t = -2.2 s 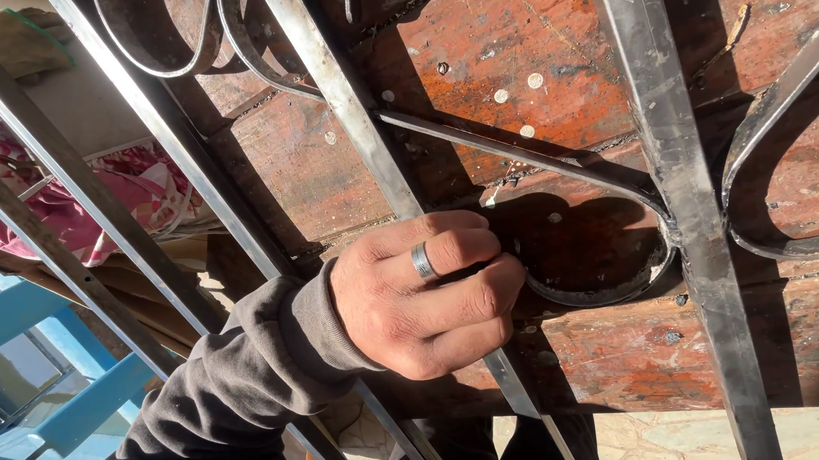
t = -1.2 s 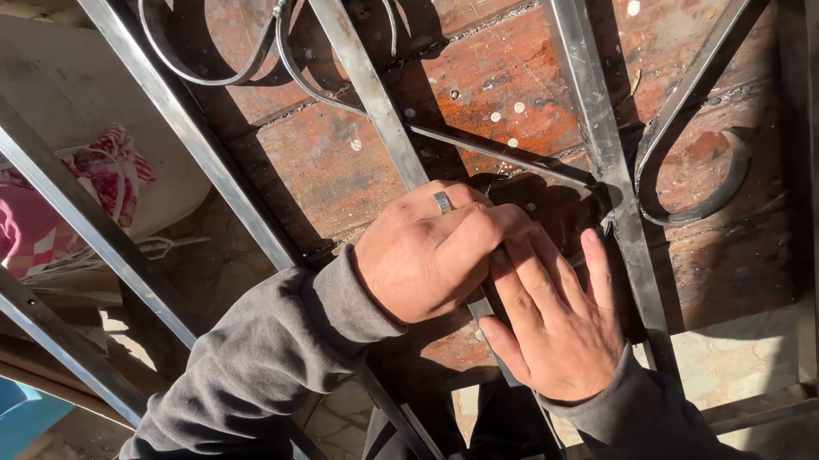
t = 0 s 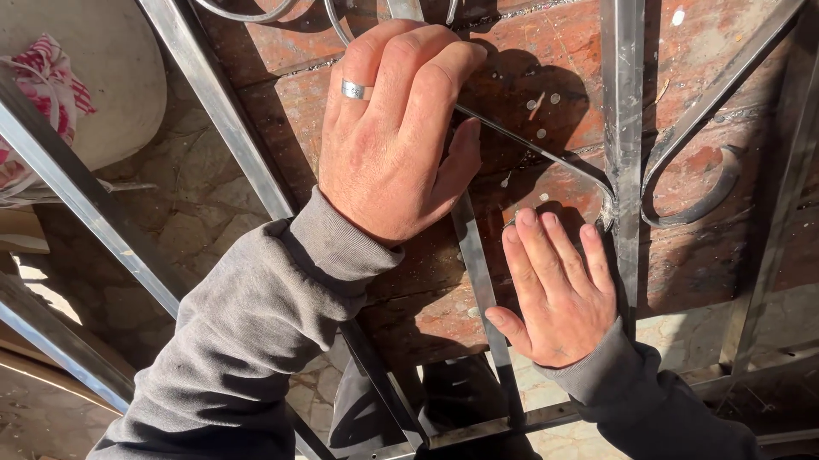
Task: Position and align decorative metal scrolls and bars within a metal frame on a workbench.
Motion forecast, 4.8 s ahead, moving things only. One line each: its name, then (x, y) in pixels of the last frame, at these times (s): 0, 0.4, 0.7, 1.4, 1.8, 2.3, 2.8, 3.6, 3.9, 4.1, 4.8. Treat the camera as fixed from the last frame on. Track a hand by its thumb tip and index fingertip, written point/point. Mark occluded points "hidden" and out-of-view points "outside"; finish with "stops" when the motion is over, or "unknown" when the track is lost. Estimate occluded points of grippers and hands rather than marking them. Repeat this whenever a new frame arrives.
small dark piece of sandpaper: hidden hidden (519, 232) (542, 255) (534, 256) (526, 251) (527, 238) (515, 221) (515, 212) (516, 217) (514, 201)
left hand: (447, 135)/(463, 64) (449, 133)/(466, 61) (444, 138)/(468, 62) (425, 129)/(442, 63) (415, 124)/(424, 69) (416, 120)/(418, 64) (412, 118)/(413, 57) (412, 116)/(407, 51) (413, 123)/(405, 50) (409, 118)/(402, 48) (412, 116)/(407, 44)
right hand: (494, 316)/(518, 241) (511, 325)/(526, 253) (483, 326)/(499, 252) (532, 255)/(568, 251) (521, 253)/(531, 227) (510, 249)/(521, 242) (515, 234)/(521, 231) (504, 221)/(515, 226) (510, 219)/(519, 224) (505, 209)/(518, 216) (505, 202)/(518, 220)

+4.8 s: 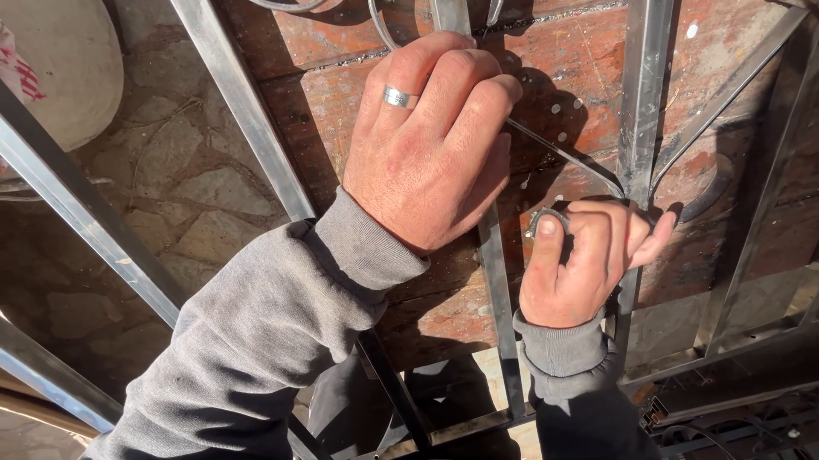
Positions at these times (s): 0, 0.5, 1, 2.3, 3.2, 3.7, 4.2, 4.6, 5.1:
small dark piece of sandpaper: (550, 218) (548, 224) (556, 228) (555, 266) (555, 268) (555, 259) (548, 251) (551, 250) (547, 242)
left hand: (485, 144)/(508, 82) (484, 146)/(502, 90) (479, 146)/(501, 96) (477, 152)/(501, 112) (473, 155)/(498, 114) (474, 155)/(495, 116) (476, 152)/(492, 112) (476, 153)/(491, 113) (466, 151)/(486, 111)
right hand: (544, 221)/(551, 236) (541, 228)/(548, 241) (550, 227)/(558, 241) (549, 260)/(561, 268) (543, 259)/(552, 263) (542, 258)/(555, 263) (536, 256)/(552, 263) (538, 255)/(552, 259) (535, 245)/(550, 254)

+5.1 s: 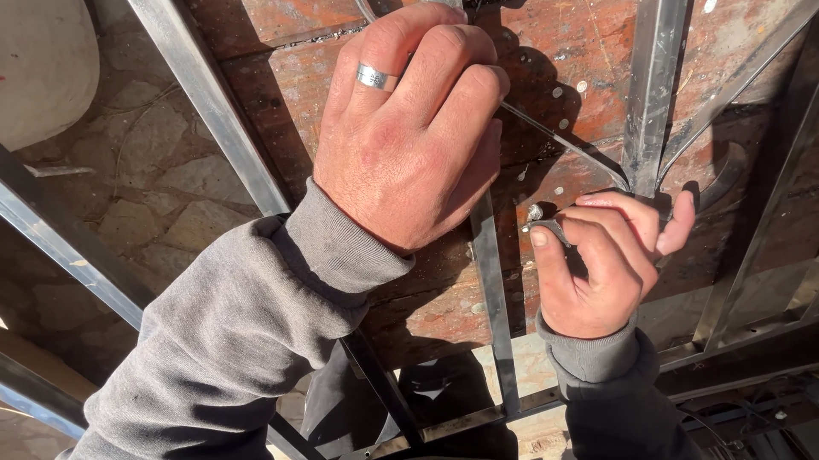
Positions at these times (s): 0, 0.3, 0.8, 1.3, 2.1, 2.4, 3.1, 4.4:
small dark piece of sandpaper: (549, 229) (550, 224) (547, 223) (548, 214) (552, 233) (551, 238) (551, 243) (563, 249)
right hand: (536, 233)/(553, 242) (536, 230)/(553, 239) (531, 229)/(547, 240) (534, 222)/(542, 233) (536, 216)/(545, 228) (533, 225)/(543, 235) (534, 234)/(547, 243) (540, 249)/(568, 263)

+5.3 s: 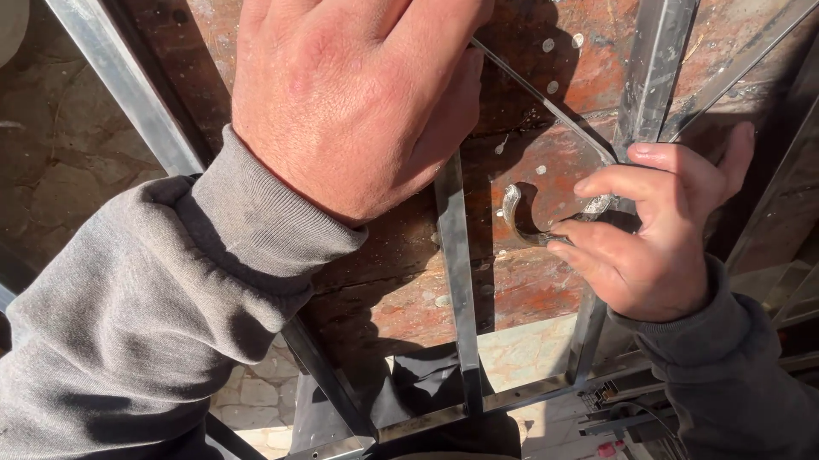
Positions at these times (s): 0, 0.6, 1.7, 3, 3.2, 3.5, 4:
small dark piece of sandpaper: (553, 238) (544, 253) (529, 252) (517, 227) (552, 237) (548, 233) (525, 226)
left hand: (405, 83)/(455, 15) (404, 79)/(455, 23) (403, 81)/(449, 35) (435, 48)/outside (430, 46)/outside (428, 40)/outside (431, 38)/outside
right hand: (546, 252)/(565, 248) (549, 244)/(555, 239) (537, 263)/(548, 254) (516, 234)/(551, 241) (535, 236)/(567, 245) (534, 239)/(570, 246) (518, 230)/(550, 236)

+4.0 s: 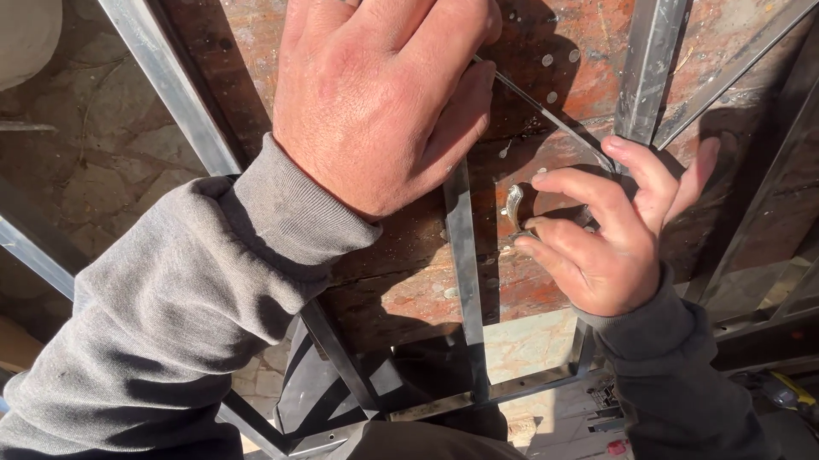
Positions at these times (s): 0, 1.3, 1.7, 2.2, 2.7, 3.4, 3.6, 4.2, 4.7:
small dark piece of sandpaper: (525, 235) (538, 242) (534, 246) (527, 236) (529, 202) (536, 194) (568, 244) (602, 321) (558, 288)
left hand: (441, 87)/(458, 45) (441, 95)/(469, 45) (447, 95)/(471, 53) (438, 96)/(467, 49) (442, 86)/(467, 41) (446, 81)/(452, 36) (446, 85)/(453, 41) (605, 360)/(597, 320) (553, 304)/(577, 296)
right hand: (519, 239)/(548, 244) (532, 245)/(555, 244) (525, 247)/(561, 253) (516, 235)/(556, 247) (509, 211)/(549, 237) (518, 196)/(542, 219) (554, 239)/(579, 263) (581, 311)/(616, 319) (677, 296)/(686, 273)

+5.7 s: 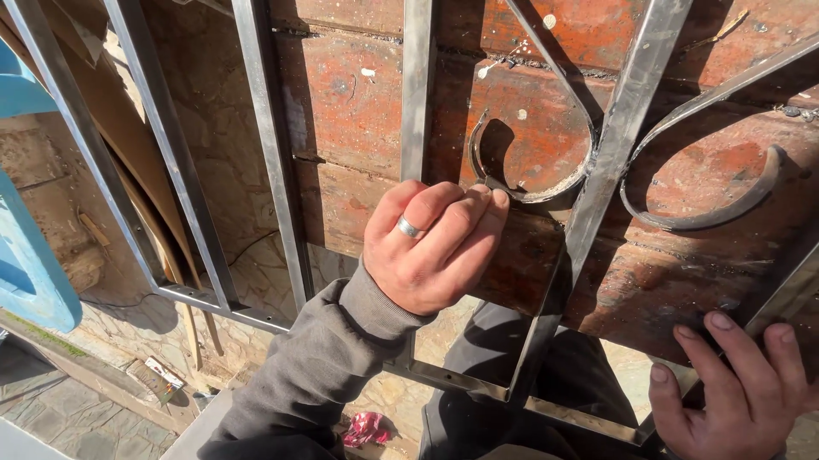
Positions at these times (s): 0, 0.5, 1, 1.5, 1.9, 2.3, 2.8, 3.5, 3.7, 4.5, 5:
small dark piece of sandpaper: (490, 187) (475, 160) (527, 178) (555, 192) hidden hidden hidden hidden hidden hidden hidden
left hand: (470, 204)/(489, 189) (476, 188)/(490, 182) (504, 219)/(524, 216) (527, 242)/(561, 218) (559, 256)/(597, 229) (560, 251)/(590, 229) (607, 197)/(626, 178) (609, 204)/(627, 185) (603, 186)/(607, 170) (606, 180)/(609, 163) (616, 189)/(621, 173)
right hand: (663, 368)/(687, 337) (666, 369)/(682, 338) (675, 362)/(682, 340) (681, 372)/(684, 346) (648, 361)/(733, 334) (679, 345)/(745, 323) (696, 348)/(744, 322) (702, 350)/(752, 316) stops

